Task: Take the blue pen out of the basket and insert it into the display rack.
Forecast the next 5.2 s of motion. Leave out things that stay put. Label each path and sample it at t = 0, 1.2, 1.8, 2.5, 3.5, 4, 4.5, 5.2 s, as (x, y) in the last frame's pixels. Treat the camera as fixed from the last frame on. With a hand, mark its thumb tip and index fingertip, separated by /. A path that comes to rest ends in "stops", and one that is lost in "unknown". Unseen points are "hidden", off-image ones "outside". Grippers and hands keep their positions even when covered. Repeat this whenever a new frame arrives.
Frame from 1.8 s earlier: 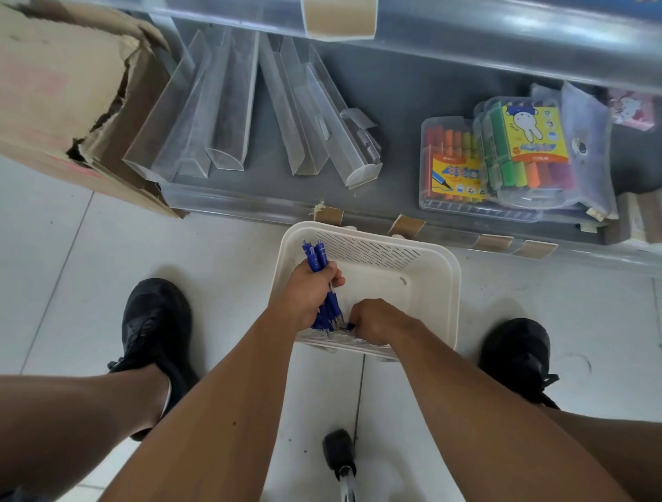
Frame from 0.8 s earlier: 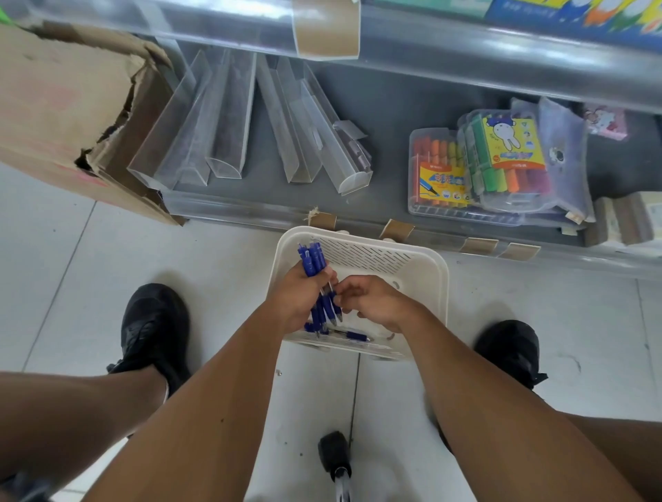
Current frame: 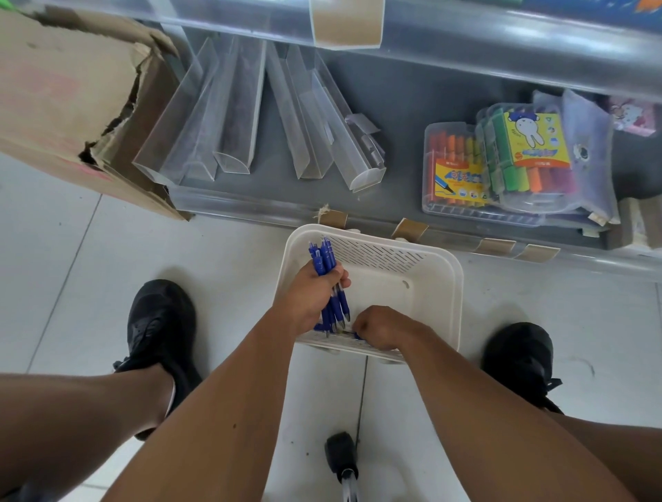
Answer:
bunch of blue pens: (329, 285) (336, 278) (343, 251) (474, 4) hidden hidden hidden hidden
blue pen: (350, 334) (351, 277) (359, 253) outside hidden hidden hidden hidden
left hand: (339, 264)/(342, 264) (346, 256)/(349, 248) (351, 230)/(360, 233) outside unknown
right hand: (359, 333)/(355, 335) (355, 292)/(351, 282) (356, 268)/(364, 266) outside unknown

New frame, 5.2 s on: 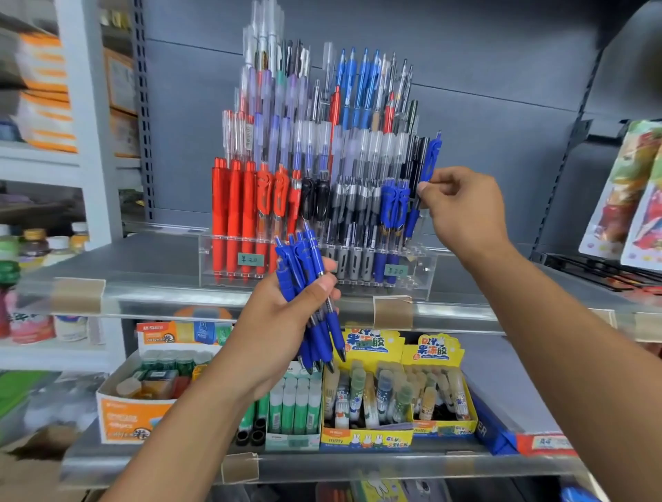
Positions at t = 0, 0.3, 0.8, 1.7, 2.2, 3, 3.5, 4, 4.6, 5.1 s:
bunch of blue pens: (309, 297) (310, 297) (316, 302) (311, 313) (315, 317) (312, 304) (312, 306) (314, 312) (326, 333) (318, 328)
blue pen: (423, 186) (420, 188) (404, 226) (407, 227) (407, 227) (407, 227) (407, 227) (407, 227) hidden hidden
blue pen: hidden hidden hidden (338, 302) (355, 297) (433, 194) (411, 228) stops
blue pen: hidden hidden hidden hidden hidden hidden hidden hidden (345, 323) (361, 310)
left hand: (328, 277)/(340, 266) (329, 278)/(340, 266) (336, 286)/(346, 269) (340, 291)/(355, 278) (337, 293)/(344, 305) (331, 279)/(337, 295) (332, 281)/(337, 296) (334, 287)/(341, 301) (351, 309)/(369, 306) (341, 309)/(362, 305)
right hand: (425, 181)/(425, 183) (421, 182)/(420, 190) (402, 225)/(413, 229) (340, 279)/(333, 270) (356, 272)/(359, 276) (441, 172)/(440, 181) (413, 207)/(415, 223) (422, 215)/(422, 225) (341, 283)/(345, 286) (367, 263)/(373, 275)

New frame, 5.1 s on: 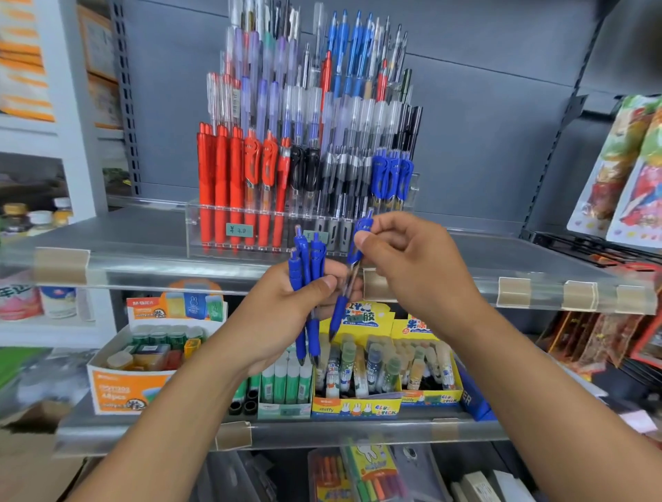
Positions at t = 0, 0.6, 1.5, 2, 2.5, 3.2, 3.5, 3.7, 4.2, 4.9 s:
bunch of blue pens: (307, 297) (313, 293) (321, 300) (321, 306) (323, 308) (318, 296) (319, 298) (318, 297) (318, 296) (324, 303)
blue pen: (350, 275) (431, 159) (406, 199) (410, 193) (410, 193) hidden hidden hidden hidden hidden
blue pen: hidden hidden hidden (335, 302) (391, 251) (431, 155) (424, 158) (425, 157) (418, 171) (414, 202)
left hand: (331, 279)/(351, 274) (336, 267)/(350, 271) (343, 276)/(358, 269) (346, 281)/(369, 265) (351, 287)/(374, 269) (338, 272)/(358, 273) (341, 272)/(361, 275) (341, 271)/(361, 274) (341, 272)/(360, 274) (347, 279)/(368, 282)
right hand: (357, 232)/(363, 244) (448, 119)/(444, 132) (419, 175)/(422, 177) (336, 266)/(326, 255) (394, 208)/(395, 219) (444, 118)/(442, 133) (433, 118)/(432, 140) (435, 119)/(435, 143) (425, 133)/(430, 155) (422, 181)/(422, 194)

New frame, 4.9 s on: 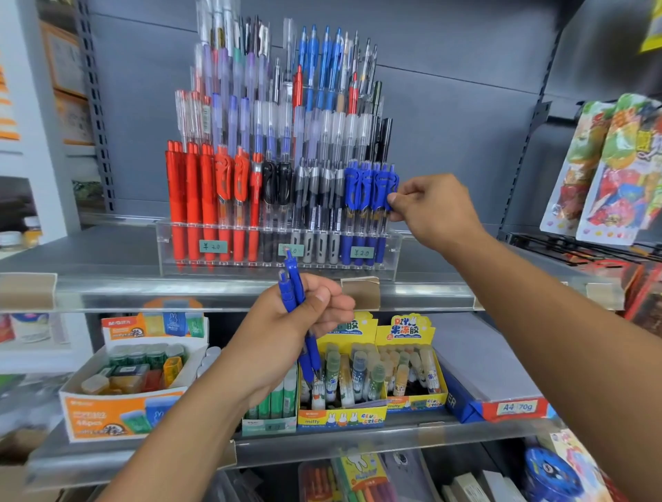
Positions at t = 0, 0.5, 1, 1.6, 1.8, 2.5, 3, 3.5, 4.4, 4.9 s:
bunch of blue pens: (300, 317) (306, 330) hidden hidden hidden hidden hidden hidden hidden hidden
blue pen: hidden (308, 323) (342, 274) (411, 173) (406, 178) (390, 207) (390, 207) (390, 207) hidden hidden
blue pen: hidden (301, 340) (299, 335) (299, 328) (298, 328) (299, 335) (303, 322) (314, 275) (441, 148) (407, 165)
left hand: (323, 292)/(342, 294) (335, 302)/(349, 319) (329, 296)/(350, 287) (324, 293)/(346, 300) (323, 291)/(345, 299) (329, 294)/(349, 304) (311, 296)/(337, 273) (327, 275)/(345, 263) (331, 203)/(347, 194) (344, 201)/(357, 197)
right hand: (395, 191)/(395, 204) (313, 269)/(306, 274) (349, 235)/(348, 232) (429, 136)/(421, 133) (419, 138)/(409, 140) (408, 183)/(410, 181) (301, 271)/(300, 281) (319, 259)/(321, 265) (455, 117)/(458, 113) (419, 140)/(415, 143)

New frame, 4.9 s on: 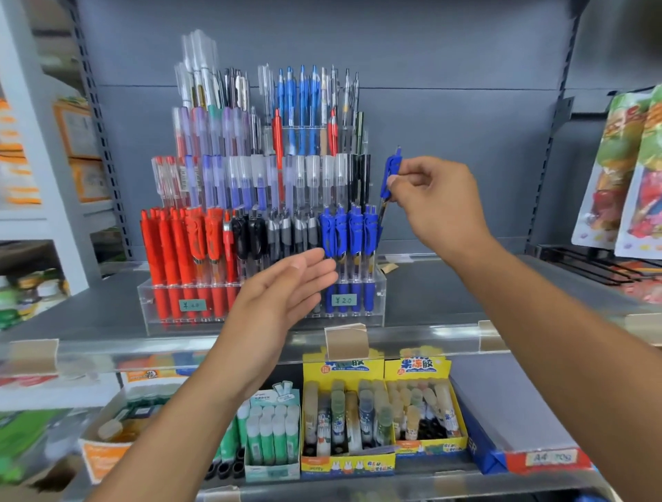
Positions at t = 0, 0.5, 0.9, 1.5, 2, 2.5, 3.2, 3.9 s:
blue pen: (384, 204) (366, 209) (365, 221) (369, 248) hidden hidden hidden hidden
left hand: (300, 263)/(323, 250) (303, 255)/(329, 246) (305, 252)/(332, 245) (307, 257)/(334, 249) (277, 263)/(291, 246) (181, 267)/(169, 271) (193, 300)/(171, 271) (191, 300)/(169, 270)
right hand: (393, 177)/(389, 181) (371, 183)/(371, 190) (369, 202)/(369, 205) (371, 246)/(378, 248) (386, 229)/(382, 218) (340, 281)/(382, 234) (348, 302)/(364, 272) (348, 303)/(370, 261)

